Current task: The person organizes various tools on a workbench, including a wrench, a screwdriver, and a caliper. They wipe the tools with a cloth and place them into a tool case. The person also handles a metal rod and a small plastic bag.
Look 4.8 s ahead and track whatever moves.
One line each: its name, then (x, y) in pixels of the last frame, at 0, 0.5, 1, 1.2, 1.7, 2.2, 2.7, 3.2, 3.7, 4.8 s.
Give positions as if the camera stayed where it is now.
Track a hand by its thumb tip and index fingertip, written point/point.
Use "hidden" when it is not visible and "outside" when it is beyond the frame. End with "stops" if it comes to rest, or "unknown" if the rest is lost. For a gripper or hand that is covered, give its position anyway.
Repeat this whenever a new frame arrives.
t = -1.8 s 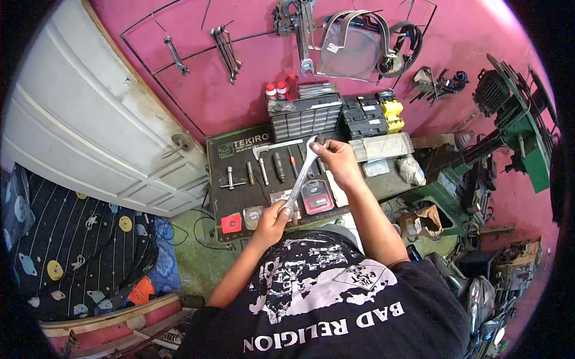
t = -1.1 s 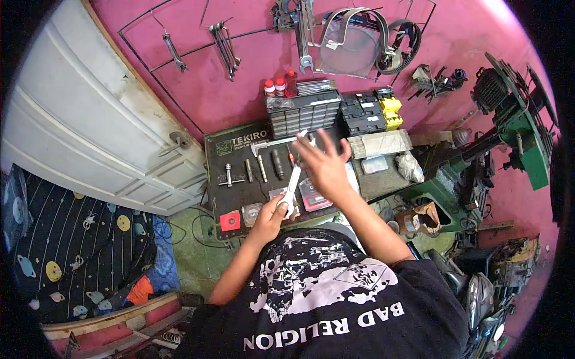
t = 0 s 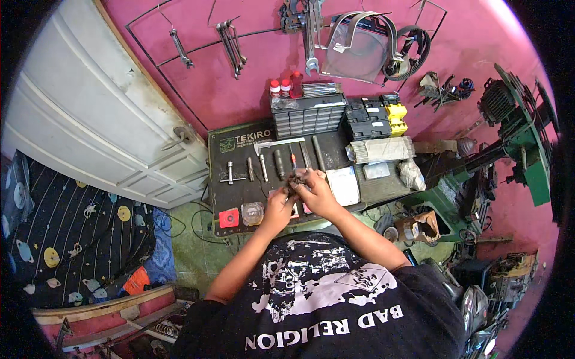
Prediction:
silver open-end wrench: (296, 184) (299, 184) (286, 196) (284, 195) (294, 193) (313, 185) (338, 182) (337, 155) stops
small dark wiping cloth scrap: (297, 179) (315, 161) (292, 179) (296, 183) (325, 173) (343, 195) (341, 188) (338, 181) hidden hidden
left hand: (298, 198)/(298, 190) (296, 203)/(291, 202) (283, 202)/(288, 213) (281, 202)/(287, 213) (289, 205)/(287, 212) (310, 198)/(307, 195) (325, 189)/(324, 187) (334, 166)/(336, 169) (334, 152)/(334, 155) (335, 155)/(329, 162)
right hand: (294, 183)/(293, 178) (313, 162)/(310, 156) (298, 185)/(289, 176) (297, 190)/(290, 183) (326, 178)/(320, 174) (343, 197)/(344, 194) (337, 197)/(335, 199) (338, 177)/(336, 185) (335, 177)/(340, 161) (336, 179)/(337, 169)

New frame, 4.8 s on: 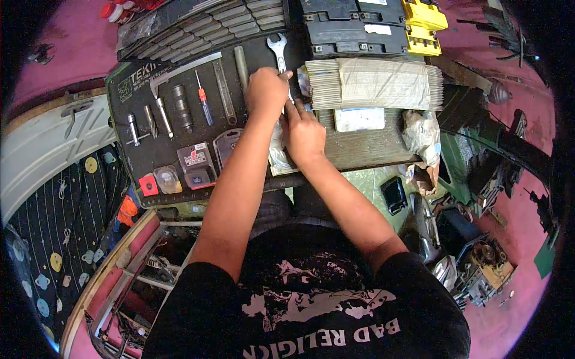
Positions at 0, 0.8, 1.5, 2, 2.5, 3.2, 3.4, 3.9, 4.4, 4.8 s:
thick grey metal rod: (243, 76) (243, 76) (243, 76) (246, 81) (242, 83) (136, 185) (122, 185) (111, 194) (110, 208) (104, 213)
small dark wiping cloth scrap: hidden hidden hidden (289, 155) (289, 144) hidden hidden hidden hidden hidden
left hand: (289, 72)/(278, 83) (291, 96)/(282, 83) (291, 137)/(286, 118) (267, 107)/(246, 106) (252, 97)/(243, 101) (168, 206)/(177, 177) (158, 200)/(164, 173) (140, 215)/(152, 196) (132, 224)/(153, 209) (122, 224)/(141, 220)
right hand: (285, 118)/(289, 99) (291, 134)/(294, 108) (289, 157)/(294, 138) (292, 165)/(295, 157) (288, 152)/(294, 144) (154, 184)/(135, 151) (136, 201)/(124, 162) (121, 187)/(120, 161) (109, 191)/(102, 182) (119, 211)/(112, 186)

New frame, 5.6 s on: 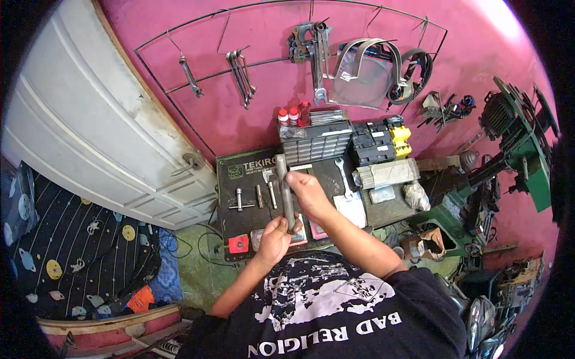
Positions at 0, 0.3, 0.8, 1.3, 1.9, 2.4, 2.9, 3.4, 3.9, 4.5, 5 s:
thick grey metal rod: (286, 192) (287, 187) (292, 196) (293, 190) (271, 203) (261, 198) (290, 200) (306, 200) (311, 203) (299, 210) (272, 206)
small dark wiping cloth scrap: hidden hidden hidden hidden hidden hidden (318, 203) (340, 198) (344, 208) (332, 211) (314, 208)
left hand: (282, 218)/(297, 214) (288, 214)/(286, 208) (295, 222)/(285, 211) (294, 224)/(291, 218) (269, 200)/(275, 200) (252, 193)/(258, 190) (272, 195)/(282, 192) (287, 198)/(295, 193) (307, 203)/(304, 196) (306, 205)/(299, 200) (283, 207)/(276, 204)
right hand: (286, 176)/(276, 182) (287, 192)/(284, 195) (290, 182)/(290, 181) (290, 189)/(290, 196) (282, 223)/(282, 215) (304, 246)/(293, 239) (323, 215)/(319, 203) (339, 211)/(342, 199) (342, 211)/(341, 209) (333, 213)/(330, 210) (319, 206)/(315, 207)

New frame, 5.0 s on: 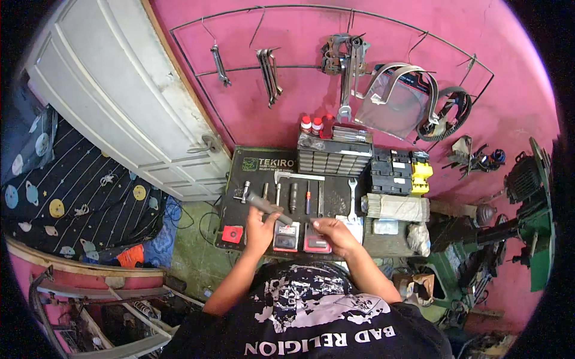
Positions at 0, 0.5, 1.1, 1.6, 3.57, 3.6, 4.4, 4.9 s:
thick grey metal rod: (269, 209) (274, 213) (280, 225) (319, 220) (338, 196) stops
small dark wiping cloth scrap: (309, 222) (291, 205) (348, 242) (349, 237) hidden hidden (344, 249) (343, 249)
left hand: (279, 213)/(273, 208) (282, 223)/(277, 211) (281, 224)/(283, 225) (321, 217)/(319, 223) (339, 202)/(329, 197) (339, 202)/(329, 197) (321, 219)/(312, 214) (321, 212)/(314, 212)
right hand: (315, 222)/(311, 221) (294, 213)/(294, 202) (346, 240)/(346, 240) (347, 237)/(351, 233) (335, 224)/(340, 215) (335, 224)/(340, 215) (346, 253)/(345, 244) (345, 251)/(343, 248)

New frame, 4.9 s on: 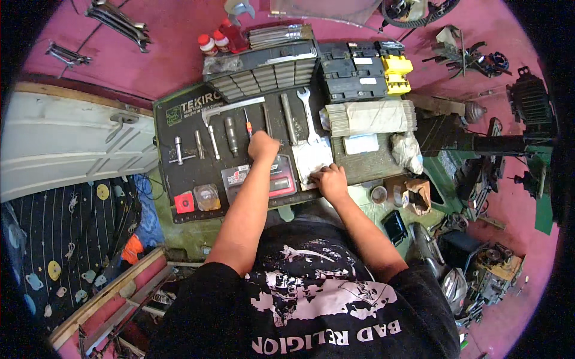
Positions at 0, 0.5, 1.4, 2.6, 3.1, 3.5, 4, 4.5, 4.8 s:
flat steel ruler: (269, 125) (236, 149) (211, 162) (208, 179) (200, 205) (209, 193) (221, 199) (218, 170) (209, 188)
small dark wiping cloth scrap: (315, 178) (275, 151) (202, 198) (201, 149) (175, 170) (194, 180) (213, 189) (229, 196) (231, 207)
left hand: (275, 140)/(268, 142) (238, 168)/(243, 164) (218, 200)/(219, 189) (208, 212)/(222, 197) (211, 235)/(217, 242) (218, 238)/(220, 242) (213, 231)/(233, 233) (224, 211)/(223, 213) (201, 199)/(209, 184)
right hand: (318, 180)/(315, 175) (281, 158)/(275, 150) (221, 201)/(201, 191) (220, 160)/(209, 155) (193, 178)/(176, 179) (218, 202)/(195, 206) (223, 194)/(215, 189) (223, 204)/(225, 193) (224, 213)/(229, 199)

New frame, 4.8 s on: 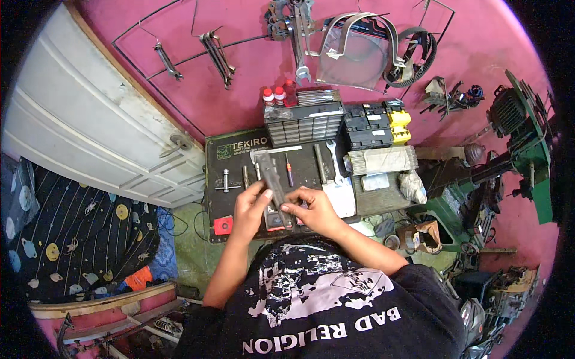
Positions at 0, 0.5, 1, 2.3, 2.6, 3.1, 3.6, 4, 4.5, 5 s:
flat steel ruler: (274, 188) (300, 188) (318, 187) (317, 183) (319, 178) (316, 185) (303, 195) (304, 181) (306, 171) (308, 172)
small dark wiping cloth scrap: (287, 205) (325, 185) (345, 194) (339, 215) (342, 198) (341, 212) (336, 210) (342, 207) stops
left hand: (271, 190)/(276, 184) (291, 179)/(299, 179) (310, 178)/(318, 177) (309, 173)/(313, 172) (308, 170)/(313, 168) (312, 178)/(316, 179) (306, 189)/(310, 187) (307, 174)/(306, 175) (306, 166)/(306, 169) (312, 169)/(303, 170)
right hand: (283, 207)/(286, 200) (328, 193)/(327, 186) (354, 198)/(349, 197) (350, 216)/(345, 215) (345, 201)/(341, 197) (337, 219)/(331, 214) (338, 214)/(339, 210) (345, 209)/(345, 206) (309, 194)/(315, 186) (313, 193)/(314, 190)

